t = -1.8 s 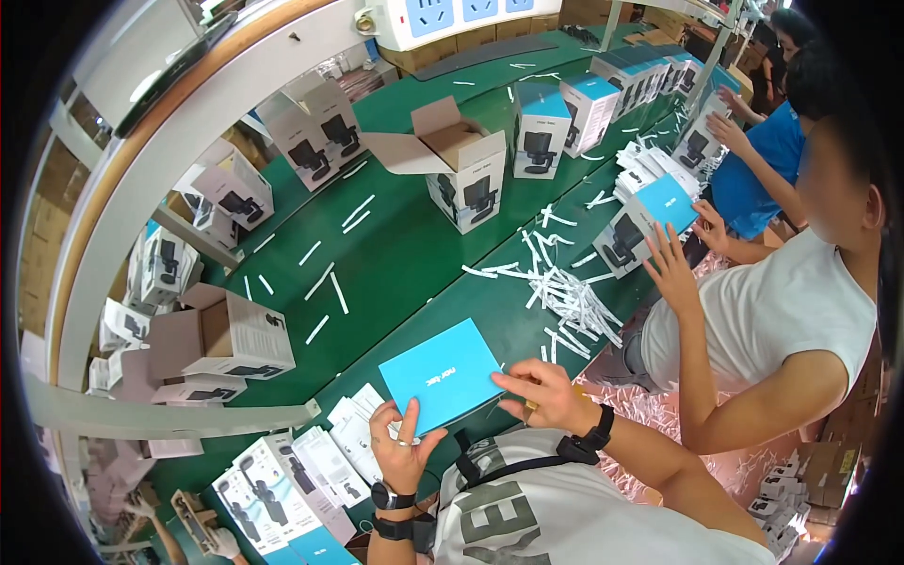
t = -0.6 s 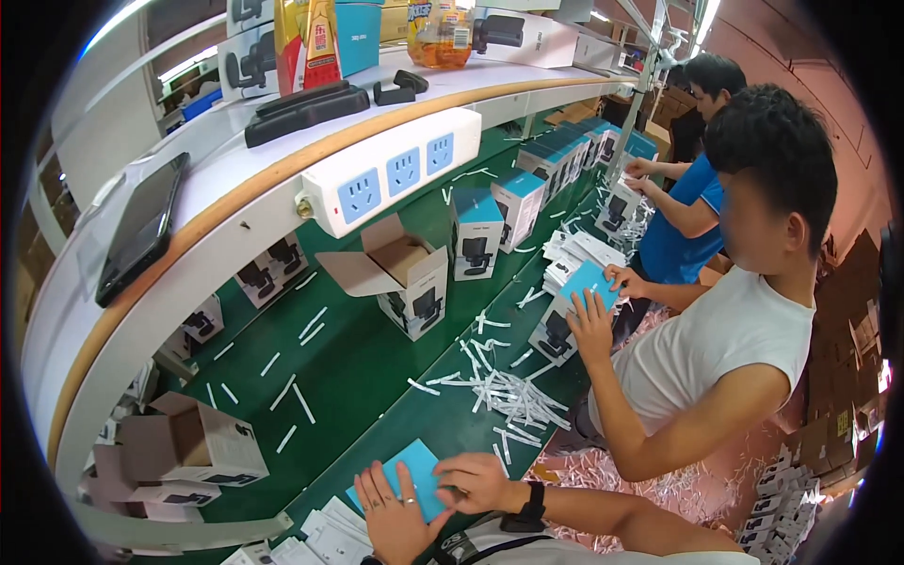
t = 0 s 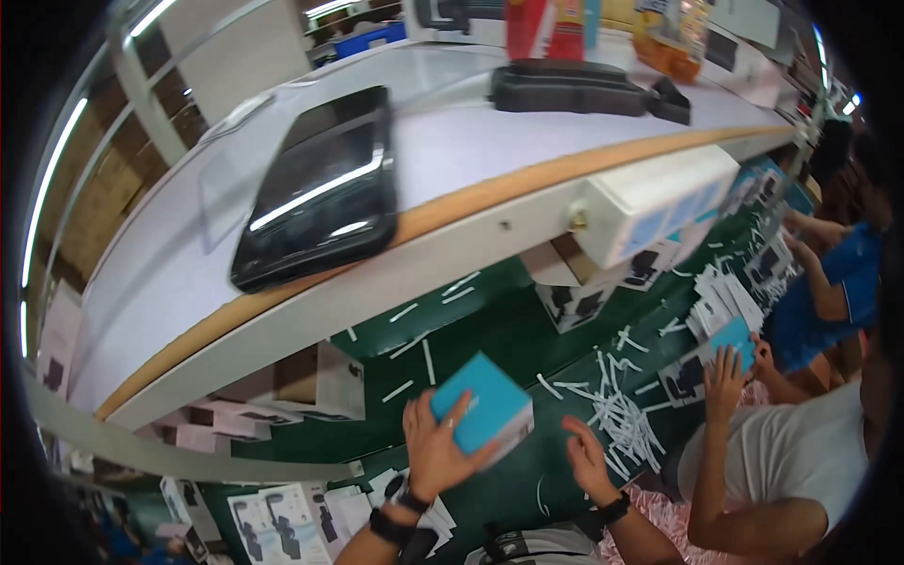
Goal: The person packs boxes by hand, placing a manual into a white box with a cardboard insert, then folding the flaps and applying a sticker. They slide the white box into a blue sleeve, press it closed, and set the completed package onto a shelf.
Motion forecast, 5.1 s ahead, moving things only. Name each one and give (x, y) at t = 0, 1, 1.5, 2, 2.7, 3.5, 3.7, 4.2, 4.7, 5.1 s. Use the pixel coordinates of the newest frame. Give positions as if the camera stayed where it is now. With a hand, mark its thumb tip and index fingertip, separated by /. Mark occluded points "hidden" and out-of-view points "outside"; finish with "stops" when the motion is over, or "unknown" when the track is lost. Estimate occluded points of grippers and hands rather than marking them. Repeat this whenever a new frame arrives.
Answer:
white product box with teal lid: (484, 410) (481, 333) stops
white product box with teal lid: (319, 381) (405, 434) (481, 471) (484, 475) (476, 478) stops
white paper manual: hidden hidden (348, 538) outside hidden hidden hidden hidden hidden hidden
small yellow tool: hidden (534, 472) (553, 490) (569, 506) (560, 480) (538, 466) (534, 483) (505, 486) (476, 489) (453, 490)
left hand: (496, 445)/(468, 393) (410, 480)/(411, 466) (389, 526)/(372, 522) outside/(317, 534) (445, 532)/(415, 501) unknown
right hand: (566, 445)/(560, 433) (514, 485)/(521, 451) (519, 481)/(522, 459) (554, 518)/(549, 496) (539, 489)/(540, 463) (525, 467)/(528, 459) (522, 490)/(526, 478) (524, 492)/(519, 484) (430, 503)/(429, 497) (453, 490)/(457, 479)

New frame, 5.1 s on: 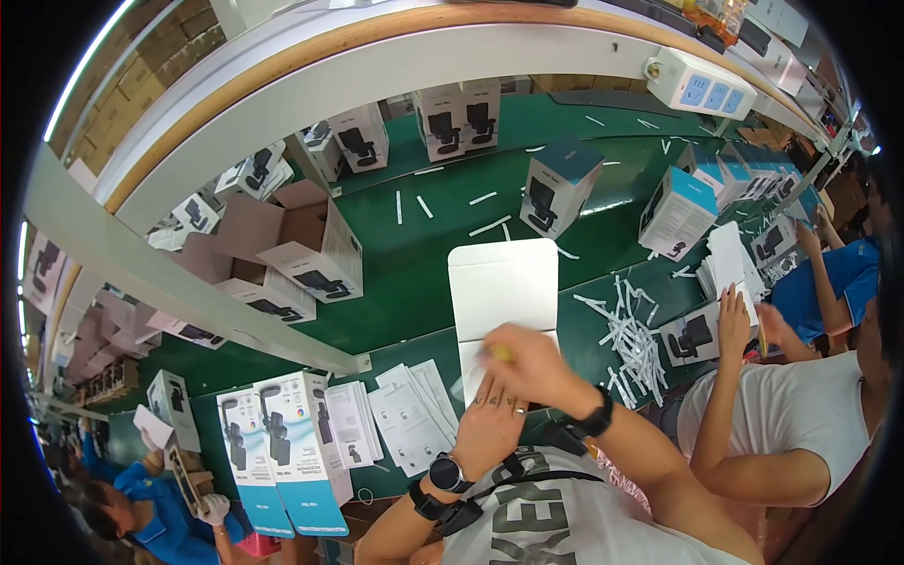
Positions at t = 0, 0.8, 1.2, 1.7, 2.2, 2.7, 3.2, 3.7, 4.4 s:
white product box with teal lid: (507, 364) (499, 377) (497, 379) (491, 380) (495, 372) (485, 378) (477, 380) (508, 332) (551, 220)
white product box with teal lid: (314, 249) (314, 249) (314, 249) (314, 249) (314, 249) (314, 249) (314, 249) (314, 249) (347, 246)
small yellow tool: (500, 352) hidden hidden hidden (559, 418) (547, 429) hidden hidden hidden
left hand: (519, 417)/(526, 386) (504, 417)/(498, 391) (493, 421)/(490, 391) (482, 419)/(440, 368) (486, 418)/(481, 382) (487, 432)/(489, 383) (511, 425)/(511, 374) (510, 352)/(498, 293) (332, 276)/(340, 268)
right hand: (501, 351)/(507, 339) (558, 383)/(541, 361) (457, 395)/(451, 387) (577, 378)/(586, 359) (535, 412)/(538, 391) (530, 420)/(528, 402) (523, 420)/(517, 406) (570, 386)/(569, 379) (530, 399)/(532, 391)

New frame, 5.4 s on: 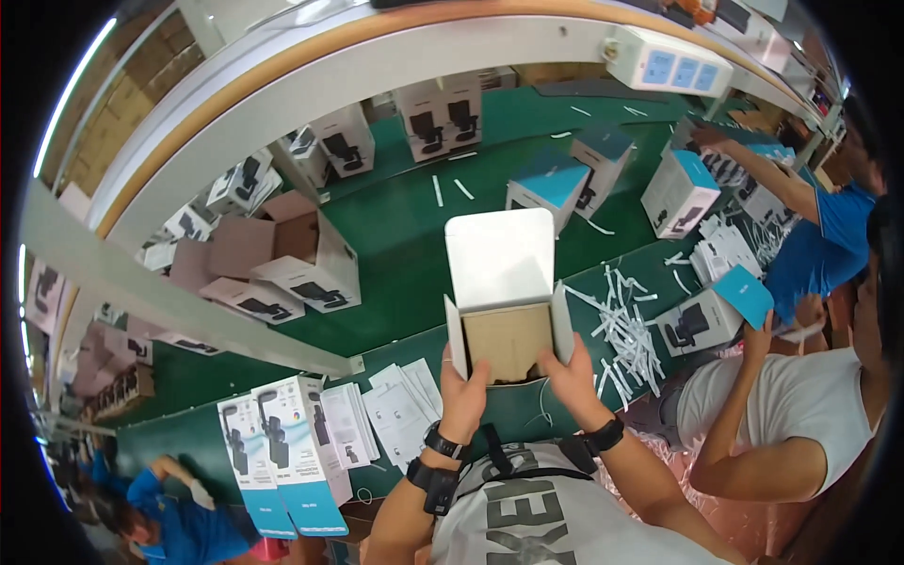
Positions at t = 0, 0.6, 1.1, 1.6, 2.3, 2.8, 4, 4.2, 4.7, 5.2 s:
white product box with teal lid: (508, 339) (492, 355) (488, 361) (488, 361) (489, 364) (490, 360) (494, 364) stops
white paper manual: (346, 425) (346, 425) (367, 424) hidden hidden hidden hidden hidden hidden hidden
small yellow tool: hidden hidden (589, 397) (585, 396) (556, 336) (546, 341) (463, 355) (469, 357) (585, 315) (494, 365)
left hand: (483, 365)/(466, 346) (401, 400)/(383, 393) (336, 416)/(329, 386) (451, 384)/(437, 327) (529, 404)/(511, 354) (531, 404)/(513, 353) (506, 414)/(511, 384) (506, 416)/(511, 387) (517, 423)/(520, 375) (502, 412)/(497, 389)
right hand: (537, 359)/(549, 344) (546, 360)/(550, 342) (568, 408)/(567, 400) (564, 403)/(562, 396) (545, 337)/(548, 328) (533, 343)/(539, 336) (457, 358)/(453, 348) (472, 366)/(470, 349) (576, 310)/(568, 286) (489, 374)/(482, 361)

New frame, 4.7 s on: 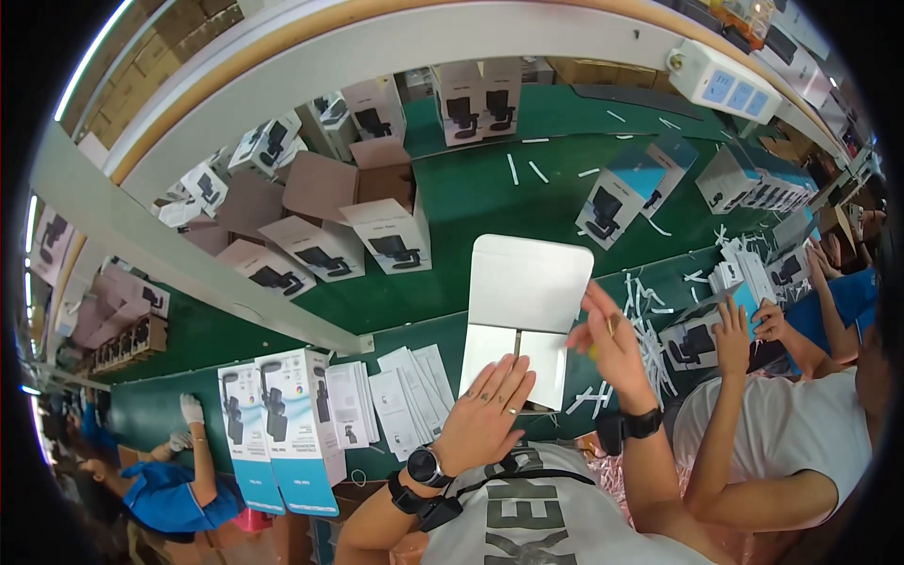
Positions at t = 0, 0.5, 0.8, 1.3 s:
white product box with teal lid: (514, 364) (516, 371) (521, 372) (531, 373)
small yellow tool: (609, 328) (511, 367) (503, 371) hidden
left hand: (523, 423)/(534, 377) (510, 413)/(509, 389) (514, 414)/(514, 390) (510, 412)/(488, 350)
right hand: (600, 321)/(596, 295) (504, 376)/(500, 361) (490, 393)/(491, 379) (633, 357)/(652, 316)

